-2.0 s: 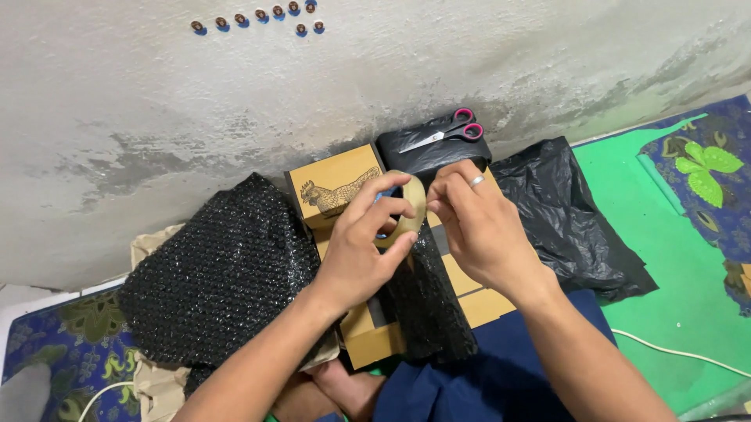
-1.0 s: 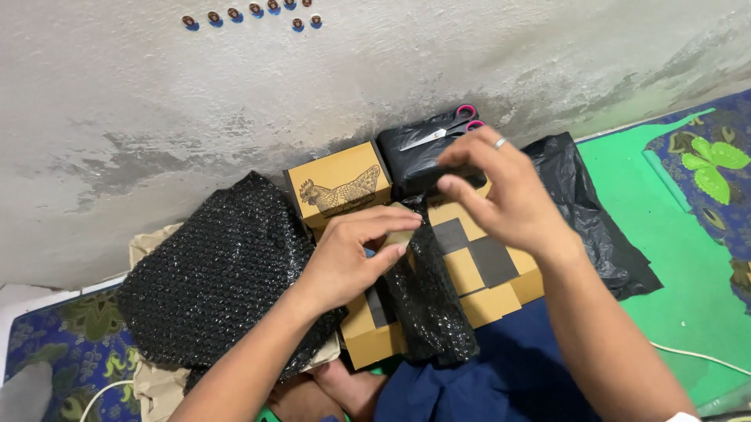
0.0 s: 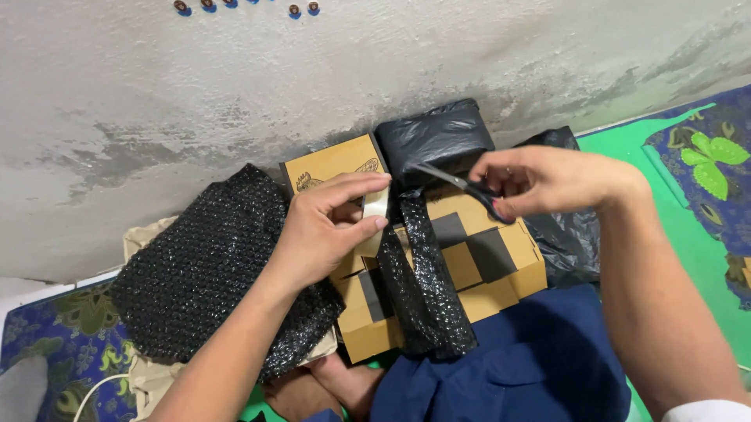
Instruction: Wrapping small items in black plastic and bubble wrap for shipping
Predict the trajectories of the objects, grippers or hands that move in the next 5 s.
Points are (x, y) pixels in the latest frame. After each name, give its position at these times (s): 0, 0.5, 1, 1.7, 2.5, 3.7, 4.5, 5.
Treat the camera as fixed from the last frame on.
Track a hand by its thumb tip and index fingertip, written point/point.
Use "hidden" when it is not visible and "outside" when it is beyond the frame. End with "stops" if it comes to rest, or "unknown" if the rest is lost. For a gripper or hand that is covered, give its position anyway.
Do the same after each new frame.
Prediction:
roll of clear tape: (371, 216) (378, 225) (357, 200) (315, 162) (319, 169) stops
pink-and-black-handled scissors: (466, 186) (446, 219) (461, 151) (439, 132) stops
left hand: (381, 229)/(389, 183) (391, 231)/(396, 189) (367, 212)/(378, 156) (351, 200)/(376, 150) (410, 254)/(400, 168) (414, 292)/(388, 248) (410, 286)/(402, 246) (405, 285)/(402, 247)
right hand: (500, 214)/(476, 198) (485, 241)/(455, 227) (484, 179)/(479, 155) (446, 167)/(447, 153) (422, 193)/(421, 193) (430, 268)/(440, 224) (422, 271)/(432, 226) (419, 273)/(428, 225)

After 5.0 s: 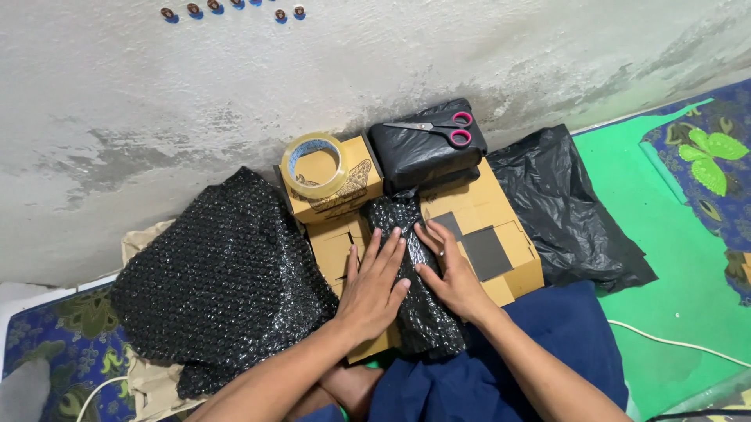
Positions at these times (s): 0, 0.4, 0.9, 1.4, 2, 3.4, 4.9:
left hand: (403, 280)/(401, 242) (409, 281)/(406, 241) (416, 284)/(406, 241) (414, 279)/(406, 235) (415, 277)/(403, 231) (418, 281)/(395, 224) (419, 282)/(396, 225)
right hand: (417, 268)/(425, 220) (417, 269)/(425, 221) (420, 260)/(429, 219) (416, 260)/(423, 218) (416, 261)/(431, 212) (413, 248)/(417, 254) (406, 249)/(428, 219)

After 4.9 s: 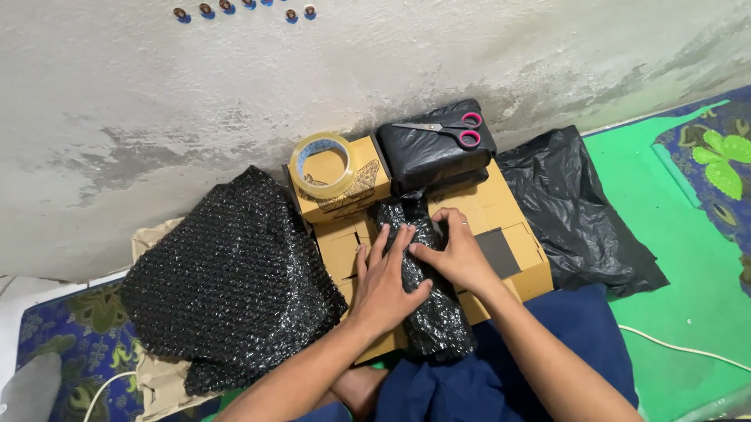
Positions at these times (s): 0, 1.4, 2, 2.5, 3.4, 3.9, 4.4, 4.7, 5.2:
small box in black bubble wrap: (422, 277) (422, 277) (421, 278) (422, 279) (420, 253) (422, 264) (406, 246) stops
left hand: (426, 284)/(403, 226) (417, 274)/(393, 231) (412, 273)/(370, 252) (405, 285)/(389, 259) (390, 264)/(390, 212) (389, 273)/(391, 229) (393, 285)/(384, 233) (396, 288)/(385, 232) (404, 281)/(381, 220)
right hand: (414, 251)/(436, 221) (443, 253)/(440, 227) (441, 261)/(441, 231) (440, 277)/(439, 243) (423, 262)/(446, 210) (426, 275)/(443, 227) (422, 278)/(430, 225) (422, 278)/(430, 227) (417, 275)/(433, 211)

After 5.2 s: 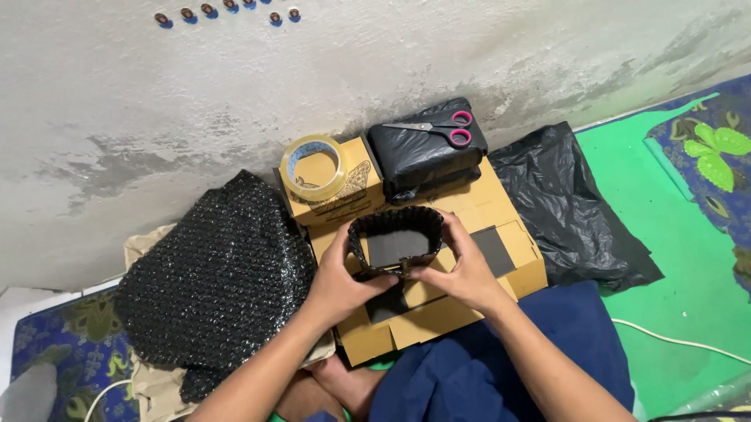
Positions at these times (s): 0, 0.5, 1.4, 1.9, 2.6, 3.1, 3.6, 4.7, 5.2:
left hand: (396, 282)/(372, 222) (404, 277)/(349, 213) (387, 272)/(355, 251) (387, 255)/(346, 229) (387, 236)/(372, 227) (375, 230)/(377, 226) (380, 231)/(378, 230) (376, 247)/(353, 251) (385, 246)/(382, 241)
right hand: (408, 276)/(423, 212) (405, 272)/(431, 210) (412, 265)/(436, 226) (404, 254)/(432, 209) (393, 238)/(408, 220) (397, 229)/(407, 219) (388, 230)/(407, 217) stops

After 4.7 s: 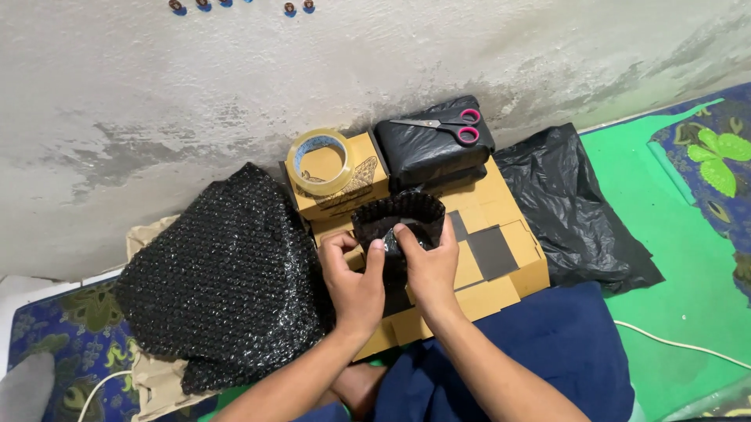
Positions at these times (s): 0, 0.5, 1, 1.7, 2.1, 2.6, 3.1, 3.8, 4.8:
left hand: (381, 243)/(358, 248) (391, 243)/(388, 237) (401, 253)/(396, 242) (400, 253)/(400, 240) (402, 257)/(401, 244) (404, 252)/(403, 243) (404, 254)/(404, 242) (402, 252)/(413, 244) (405, 254)/(411, 245)
right hand: (394, 225)/(413, 216) (396, 225)/(413, 217) (397, 225)/(412, 216) (397, 227)/(413, 216) (399, 227)/(413, 216) (401, 222)/(413, 212) (424, 242)/(442, 230) (415, 235)/(435, 226) (409, 248)/(407, 226)

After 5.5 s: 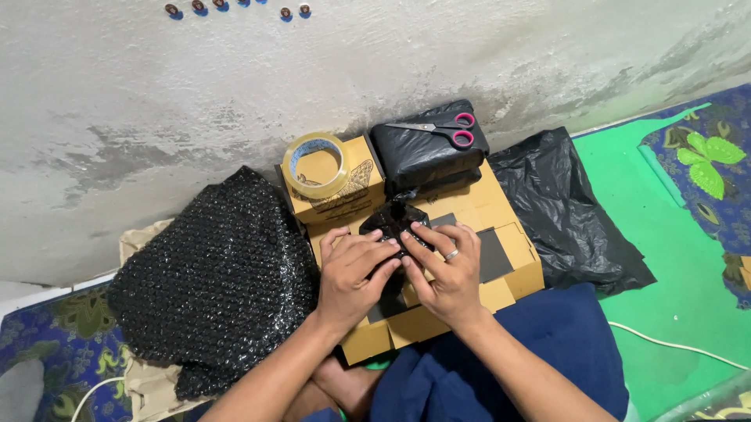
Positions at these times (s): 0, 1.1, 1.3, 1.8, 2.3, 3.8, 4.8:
right hand: (402, 255)/(399, 235) (408, 256)/(401, 231) (409, 255)/(397, 229) (409, 259)/(396, 234) (408, 259)/(396, 233) (385, 234)/(378, 223) (394, 254)/(377, 223)

